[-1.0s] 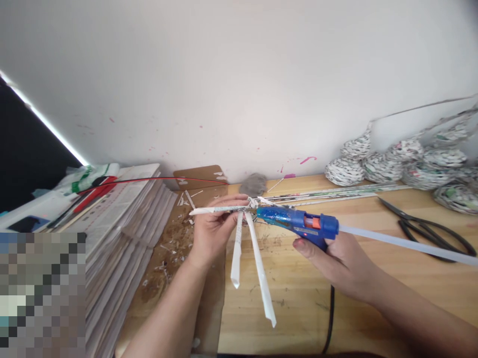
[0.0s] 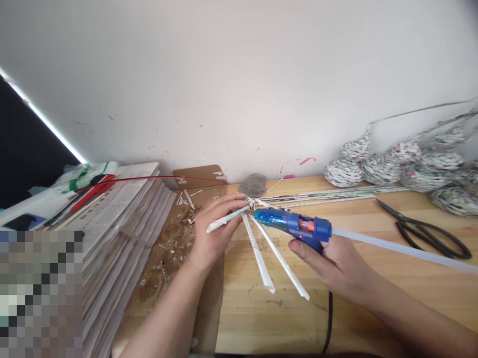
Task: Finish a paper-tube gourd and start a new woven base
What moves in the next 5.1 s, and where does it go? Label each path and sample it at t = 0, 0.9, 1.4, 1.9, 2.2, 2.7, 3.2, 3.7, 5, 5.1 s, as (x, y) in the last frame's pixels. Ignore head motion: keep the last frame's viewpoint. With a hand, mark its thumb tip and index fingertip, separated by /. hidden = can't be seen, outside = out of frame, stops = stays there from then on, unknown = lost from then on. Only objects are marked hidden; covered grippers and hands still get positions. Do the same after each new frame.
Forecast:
blue hot glue gun: (297, 225) (299, 223) (299, 221) (300, 220) (308, 221) (302, 218) (303, 218) (297, 225) (307, 225) (305, 226)
woven paper-tube gourd with three loose ends: (250, 209) (252, 209) (253, 208) (252, 208) (253, 210) (255, 215) (256, 220) (253, 213) stops
right hand: (291, 243)/(294, 248) (292, 242)/(293, 247) (293, 241)/(297, 248) (293, 238)/(291, 244) (298, 238)/(294, 245) (295, 236)/(298, 251) (295, 234)/(307, 255) (291, 240)/(288, 241) (297, 244)/(305, 253) (298, 244)/(308, 255)

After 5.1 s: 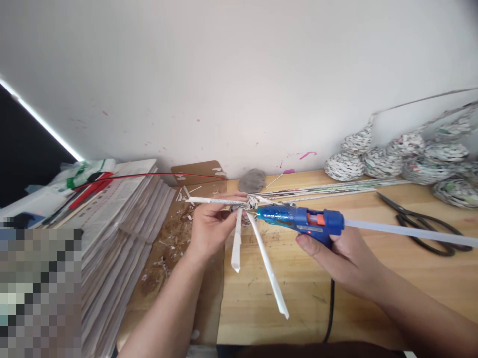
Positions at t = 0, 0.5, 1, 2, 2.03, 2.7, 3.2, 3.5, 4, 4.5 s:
blue hot glue gun: (305, 220) (300, 216) (300, 216) (300, 214) (300, 214) (301, 215) (301, 218) (298, 228) (307, 221) (276, 213)
woven paper-tube gourd with three loose ends: (249, 209) (248, 212) (250, 217) (250, 217) (250, 217) (250, 217) (249, 216) (251, 217) (251, 216) (234, 199)
left hand: (248, 213)/(247, 202) (252, 217)/(250, 207) (249, 215)/(250, 205) (247, 213)/(250, 203) (247, 213)/(250, 203) (245, 212)/(248, 203) (247, 213)/(249, 204) (249, 211)/(251, 204) (248, 213)/(250, 204) (232, 211)/(236, 194)
right hand: (297, 238)/(307, 249) (293, 234)/(305, 248) (293, 231)/(295, 241) (294, 230)/(284, 233) (294, 230)/(284, 233) (294, 231)/(289, 239) (292, 237)/(302, 248) (290, 242)/(298, 243) (293, 237)/(294, 235) (273, 217)/(271, 226)

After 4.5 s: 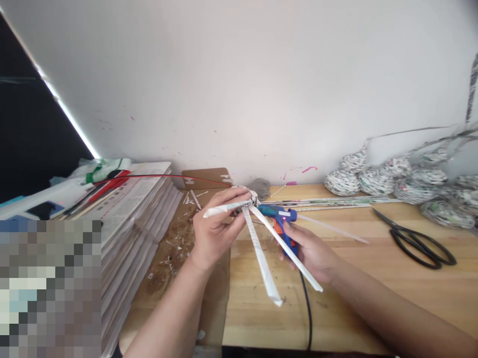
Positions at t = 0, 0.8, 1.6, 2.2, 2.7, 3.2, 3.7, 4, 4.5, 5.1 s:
blue hot glue gun: (284, 218) (298, 222) (294, 225) (294, 226) (290, 221) (234, 246) (244, 256) stops
woven paper-tube gourd with three loose ends: (250, 202) (246, 206) (250, 208) (253, 209) (228, 196) (233, 201) (256, 220) (258, 223) (258, 225) (257, 227)
left hand: (247, 213)/(254, 197) (246, 211)/(254, 203) (249, 214)/(257, 206) (250, 214)/(258, 207) (233, 202)/(226, 186) (237, 205)/(231, 189) (257, 220)/(259, 205) (260, 223)/(261, 208) stops
right hand: (281, 222)/(278, 231) (294, 241)/(288, 229) (295, 244)/(291, 241) (297, 247)/(295, 242) (290, 221)/(286, 240) (234, 241)/(248, 257) (270, 211)/(263, 207) (270, 210)/(266, 210) (269, 212)/(265, 210) (271, 215)/(265, 217)

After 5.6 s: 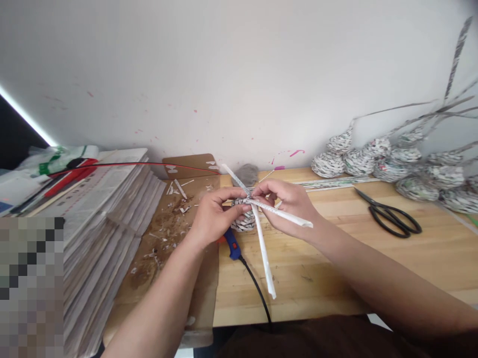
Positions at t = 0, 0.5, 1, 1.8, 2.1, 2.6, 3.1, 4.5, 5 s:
woven paper-tube gourd with three loose ends: (243, 216) (240, 214) (237, 211) (238, 211) (239, 209) (240, 209) (247, 208) (258, 203) (266, 204)
left hand: (253, 208)/(249, 197) (248, 202)/(245, 197) (242, 195)/(240, 191) (244, 198)/(245, 195) (246, 202)/(248, 196) (246, 201)/(242, 197) (247, 202)/(245, 197) (266, 220)/(256, 187) (246, 196)/(242, 194)
right hand: (256, 199)/(256, 200) (252, 203)/(253, 201) (251, 205)/(250, 199) (256, 202)/(250, 201) (254, 200)/(254, 198) (254, 200)/(257, 192) (252, 200)/(252, 198) (272, 202)/(270, 202) (279, 182)/(281, 187)

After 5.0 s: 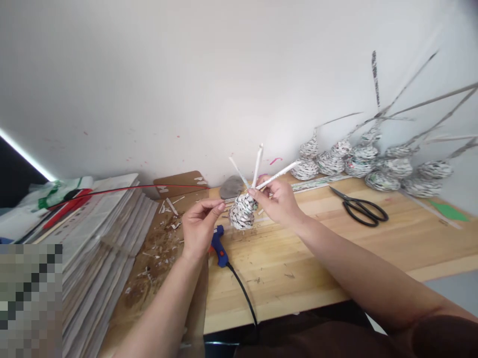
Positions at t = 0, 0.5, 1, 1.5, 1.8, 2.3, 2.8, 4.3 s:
woven paper-tube gourd with three loose ends: (242, 211) (252, 199) (246, 205) (252, 212) (245, 220) (243, 222) (252, 227) (252, 236)
left hand: (224, 206)/(221, 204) (266, 212)/(251, 184) (258, 212)/(247, 190) (254, 202)/(249, 187) (243, 196)/(243, 190) (243, 196)/(242, 199) (241, 197)/(237, 185) (250, 201)/(248, 199)
right hand: (250, 190)/(254, 194) (254, 187)/(258, 191) (247, 196)/(250, 200) (252, 188)/(256, 189) (246, 197)/(249, 199) (245, 198)/(247, 202) (245, 199)/(250, 203) (247, 205)/(250, 209)

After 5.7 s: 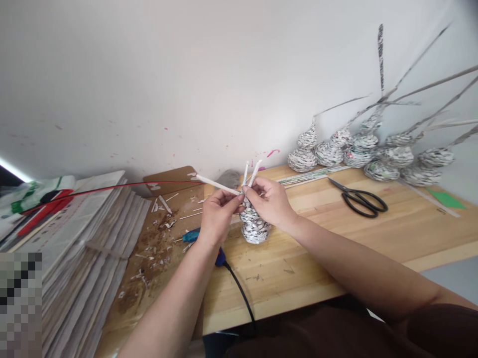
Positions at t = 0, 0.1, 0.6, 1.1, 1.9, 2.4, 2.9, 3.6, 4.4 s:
left hand: (247, 196)/(241, 194) (246, 196)/(241, 194) (240, 195)/(233, 195) (243, 198)/(236, 194) (238, 191)/(233, 191) (238, 188)/(235, 190) (246, 196)/(241, 189) (247, 200)/(236, 183) (245, 195)/(238, 194)
right hand: (244, 188)/(245, 193) (243, 189)/(245, 195) (242, 194)/(239, 191) (238, 199)/(239, 195) (239, 197)/(238, 196) (242, 192)/(246, 195) (246, 189)/(246, 192) (244, 197)/(245, 199) (244, 196)/(245, 198)

